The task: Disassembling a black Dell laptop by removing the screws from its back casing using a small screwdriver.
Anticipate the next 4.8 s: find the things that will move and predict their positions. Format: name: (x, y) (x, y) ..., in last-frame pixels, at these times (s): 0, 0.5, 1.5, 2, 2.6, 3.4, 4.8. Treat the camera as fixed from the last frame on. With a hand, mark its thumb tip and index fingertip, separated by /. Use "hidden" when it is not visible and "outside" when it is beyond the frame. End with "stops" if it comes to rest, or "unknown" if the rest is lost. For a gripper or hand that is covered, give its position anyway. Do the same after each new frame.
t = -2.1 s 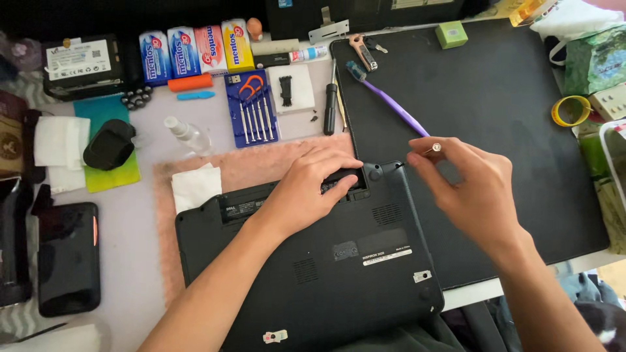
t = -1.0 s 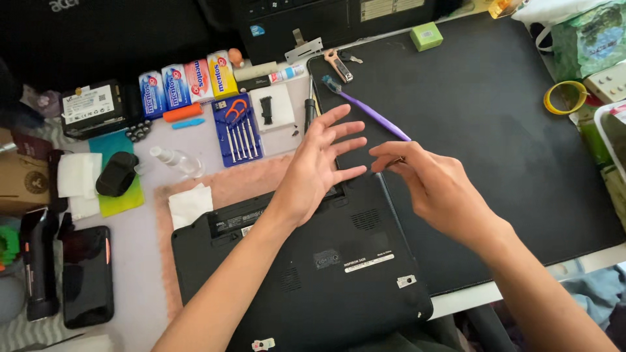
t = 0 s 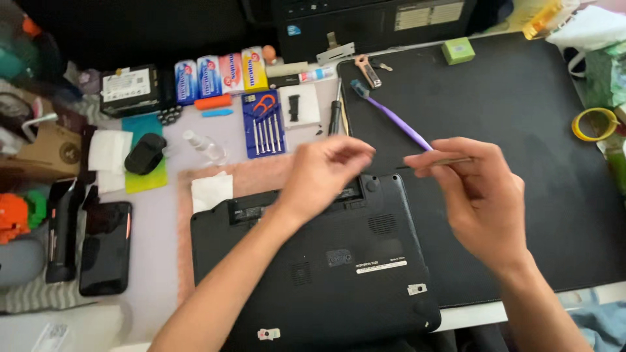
small silver precision screwdriver: (440, 162) (510, 225) outside outside outside outside outside
left hand: (366, 160)/(372, 151) (305, 139)/(315, 130) (406, 334)/(418, 334) (416, 351)/(422, 343) outside/(426, 344) outside/(419, 310) outside/(423, 316)
right hand: (442, 163)/(440, 150) (502, 226)/(525, 220) outside outside outside/(464, 348) outside/(463, 339) (498, 351)/(474, 341)

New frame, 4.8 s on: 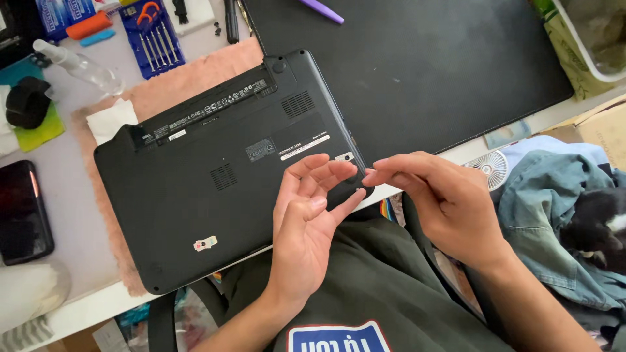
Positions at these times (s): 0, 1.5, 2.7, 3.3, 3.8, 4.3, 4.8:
small silver precision screwdriver: (381, 178) (408, 163) (430, 132) (381, 153) (364, 141) (358, 144) (349, 139)
left hand: (317, 203)/(328, 164) (366, 194)/(364, 184) (199, 27)/(202, 35) (258, 113)/(264, 113) (308, 169)/(309, 161) (314, 168)/(316, 163) (314, 164)/(315, 160)
right hand: (400, 170)/(378, 169) (416, 164)/(411, 134) (436, 135)/(440, 102) (374, 154)/(379, 151) (355, 141)/(361, 137) (351, 142)/(352, 139) (348, 138)/(350, 118)

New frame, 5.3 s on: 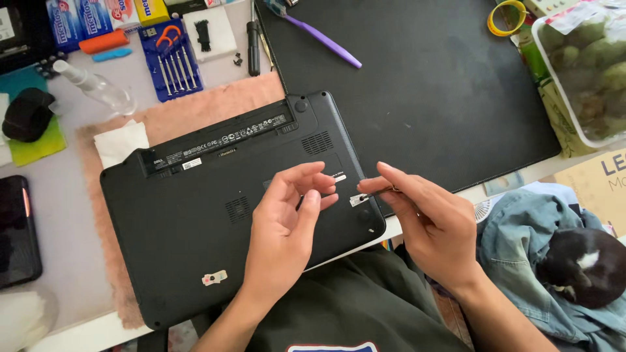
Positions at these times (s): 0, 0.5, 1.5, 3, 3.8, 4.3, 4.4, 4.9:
small silver precision screwdriver: (380, 192) (394, 192) (352, 123) (82, 150) (108, 327) outside outside outside
left hand: (315, 192)/(324, 169) (357, 209)/(358, 191) (87, 176)/(91, 160) (91, 217)/(75, 197) outside/(106, 343) outside/(111, 333) outside/(111, 335) outside/(118, 347)
right hand: (386, 191)/(379, 166) (405, 191)/(410, 157) (353, 121)/(361, 120) (87, 158)/(81, 145) (113, 330)/(106, 320) outside outside outside

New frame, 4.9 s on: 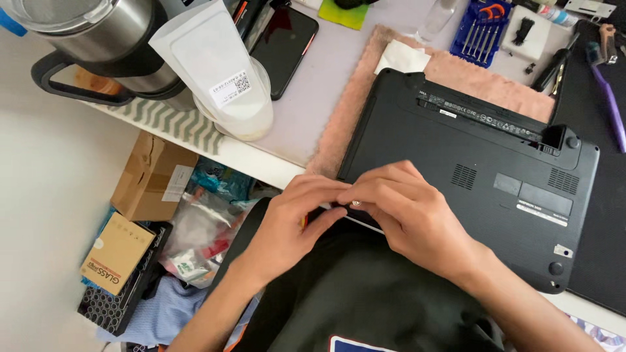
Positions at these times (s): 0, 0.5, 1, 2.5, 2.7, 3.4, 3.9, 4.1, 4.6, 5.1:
small silver precision screwdriver: (353, 203) (351, 201) (364, 192) (352, 197) (351, 197) (350, 199) (350, 199) (349, 199) (351, 200) (385, 187)
left hand: (344, 209)/(351, 194) (341, 204)/(334, 187) (298, 198)/(305, 175) (305, 199)/(309, 175) (305, 200)/(309, 175) (310, 204)/(315, 176) (306, 202)/(312, 177) (305, 202)/(312, 178) (306, 202)/(313, 176) (364, 202)/(363, 175)
right hand: (360, 198)/(343, 198) (344, 204)/(334, 186) (359, 196)/(342, 172) (349, 205)/(334, 178) (349, 204)/(333, 178) (351, 204)/(335, 178) (349, 206)/(332, 177) (348, 206)/(331, 178) (354, 204)/(334, 177) (379, 188)/(373, 156)

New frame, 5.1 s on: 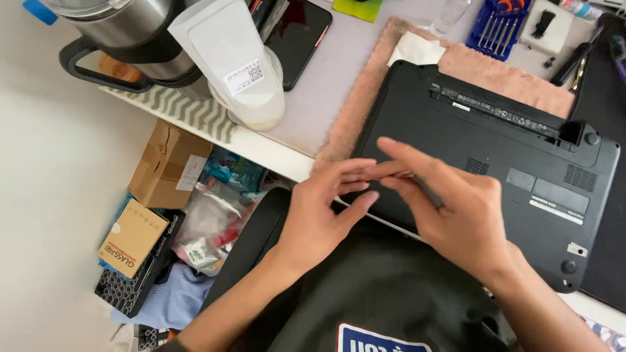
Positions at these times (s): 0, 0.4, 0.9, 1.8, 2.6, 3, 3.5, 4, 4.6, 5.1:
small silver precision screwdriver: (395, 176) (443, 179) (440, 193) hidden (446, 189) (447, 190) (436, 196) (429, 197) (438, 187) (442, 188)
left hand: (373, 192)/(373, 166) (372, 159)/(378, 144) (375, 160)/(387, 152) (362, 163)/(377, 154) (374, 167)/(390, 156) (376, 168)/(391, 158) (378, 171)/(394, 160) (381, 174)/(397, 163) (381, 172)/(394, 157) (379, 176)/(388, 160)
right hand: (390, 177)/(384, 145) (434, 180)/(440, 145) (433, 194)/(435, 166) (442, 200)/(416, 189) (446, 189)/(449, 165) (447, 189)/(447, 170) (440, 199)/(447, 191) (457, 208)/(447, 207) (444, 188)/(435, 168) (441, 186)/(434, 164)

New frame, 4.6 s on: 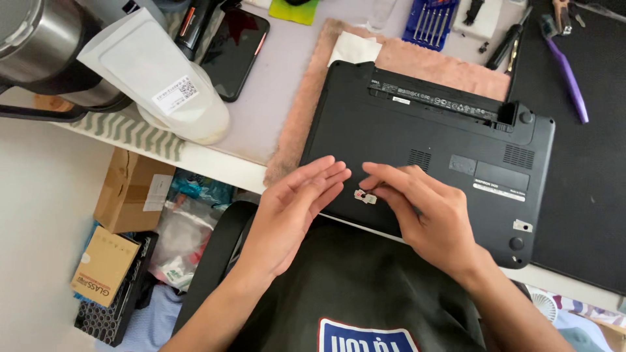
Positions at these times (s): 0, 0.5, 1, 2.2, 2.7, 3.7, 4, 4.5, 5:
left hand: (321, 177)/(336, 160) (321, 181)/(331, 163) (321, 183)/(337, 169) (327, 186)/(344, 172) stops
right hand: (381, 186)/(367, 169) (376, 185)/(364, 165) (387, 183)/(367, 161) (373, 195)/(366, 168) (380, 195)/(377, 161) (392, 198)/(364, 190) (376, 193)/(367, 180) (378, 189)/(372, 167) (382, 192)/(372, 164)

